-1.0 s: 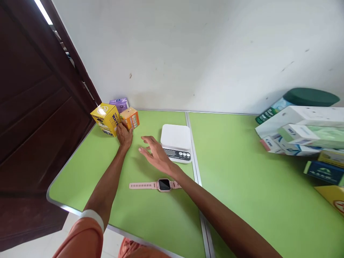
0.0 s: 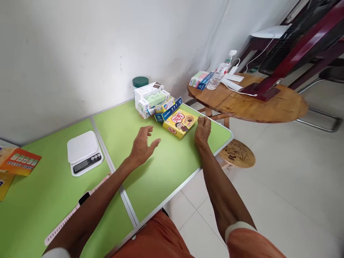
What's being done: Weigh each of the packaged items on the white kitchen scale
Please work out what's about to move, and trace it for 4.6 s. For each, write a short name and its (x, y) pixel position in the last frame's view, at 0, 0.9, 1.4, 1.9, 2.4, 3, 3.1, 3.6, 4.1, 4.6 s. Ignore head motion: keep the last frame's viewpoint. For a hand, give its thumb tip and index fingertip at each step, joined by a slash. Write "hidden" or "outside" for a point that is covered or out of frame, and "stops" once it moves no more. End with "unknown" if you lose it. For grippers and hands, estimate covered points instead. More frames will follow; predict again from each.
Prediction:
yellow cream puff snack box: (180, 122) (154, 145) (83, 141) (76, 139) (74, 142) stops
left hand: (158, 140)/(152, 128) (144, 167)/(133, 137) (78, 160)/(49, 138) (68, 150)/(55, 141) (43, 163)/(48, 156) (45, 164)/(48, 156) (47, 163)/(48, 156) (52, 162)/(51, 156) (59, 159)/(49, 152) (67, 152)/(61, 147)
right hand: (202, 114)/(198, 119) (156, 143)/(156, 137) (79, 139)/(86, 129) (82, 142)/(87, 132) unknown

